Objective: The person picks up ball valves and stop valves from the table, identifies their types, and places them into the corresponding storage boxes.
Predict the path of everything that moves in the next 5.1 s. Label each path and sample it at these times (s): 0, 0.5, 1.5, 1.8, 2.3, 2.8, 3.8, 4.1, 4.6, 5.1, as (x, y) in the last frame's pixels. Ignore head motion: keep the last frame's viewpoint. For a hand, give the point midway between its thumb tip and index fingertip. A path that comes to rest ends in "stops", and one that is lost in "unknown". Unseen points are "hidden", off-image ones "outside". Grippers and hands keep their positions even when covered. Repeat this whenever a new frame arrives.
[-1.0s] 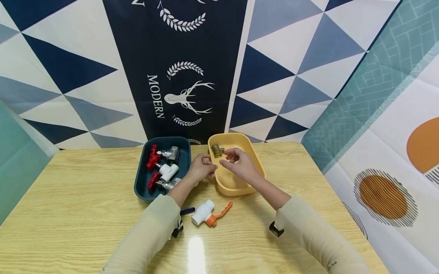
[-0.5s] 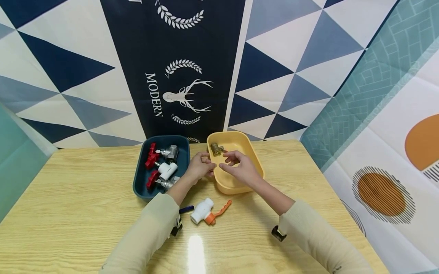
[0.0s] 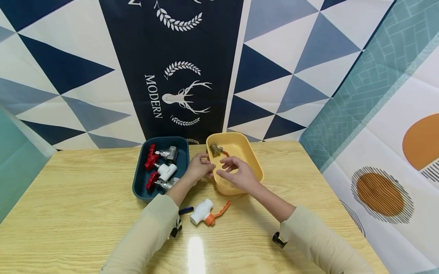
right hand: (226, 167) (223, 175) (219, 186) (217, 191) (214, 199) (211, 204) (209, 206) (208, 208) (206, 211) (206, 213)

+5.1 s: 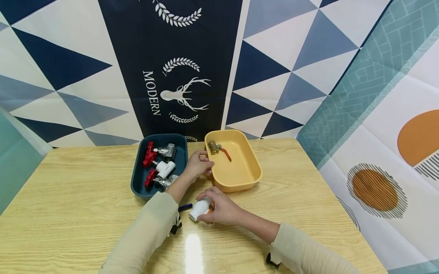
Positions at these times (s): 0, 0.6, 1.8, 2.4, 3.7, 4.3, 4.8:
white plastic ball valve with orange handle: (202, 211) (202, 211) (201, 210) (203, 209) (211, 204) (217, 198) (221, 191)
right hand: (205, 210) (203, 212) (203, 211) (206, 210) (214, 206) (220, 200) (225, 194)

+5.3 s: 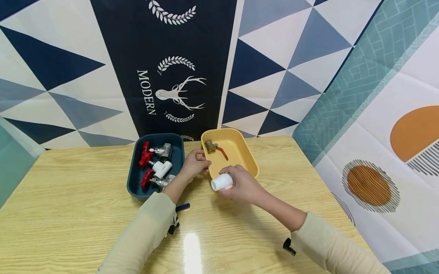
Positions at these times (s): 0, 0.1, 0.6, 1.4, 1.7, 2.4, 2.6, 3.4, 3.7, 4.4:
white plastic ball valve with orange handle: (224, 183) (224, 182) (228, 176) (229, 165) (230, 164) (232, 158) (231, 156) (233, 154) (234, 152) (234, 149)
right hand: (228, 184) (228, 183) (231, 178) (233, 166) (234, 165) (236, 159) (236, 157) (237, 153) (239, 151) (239, 148)

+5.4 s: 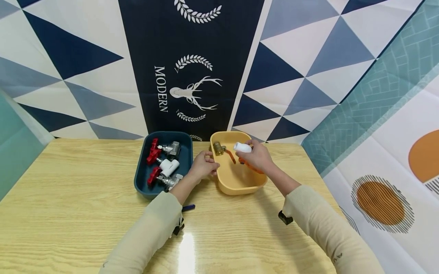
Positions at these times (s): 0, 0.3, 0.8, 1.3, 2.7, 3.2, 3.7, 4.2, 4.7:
white plastic ball valve with orange handle: (243, 150) (243, 149) (241, 148) (240, 148) (235, 143) stops

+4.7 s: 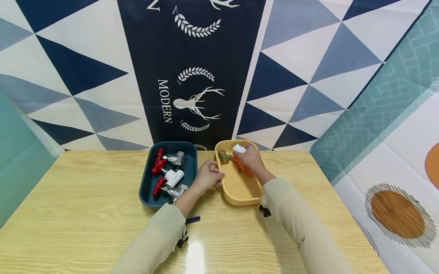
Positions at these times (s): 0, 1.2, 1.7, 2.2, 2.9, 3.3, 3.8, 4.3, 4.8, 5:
right hand: (247, 151) (246, 153) (245, 153) (245, 154) (248, 154) (250, 152) (258, 150) (267, 152) (271, 157) (271, 159)

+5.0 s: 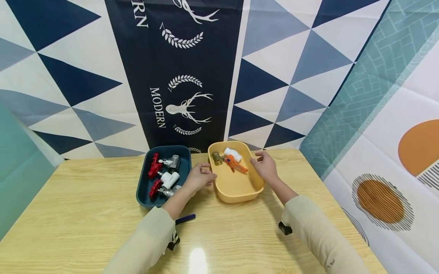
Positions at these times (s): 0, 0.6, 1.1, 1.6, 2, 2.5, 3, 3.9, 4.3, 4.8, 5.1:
steel ball valve with blue handle: (182, 220) (182, 220) (182, 220) (182, 220) (182, 220) (182, 220) (182, 220) (169, 223) stops
left hand: (220, 170) (217, 175) (207, 183) (196, 195) (189, 205) (185, 217) (182, 221) (181, 224) (181, 227) (180, 230) (182, 226)

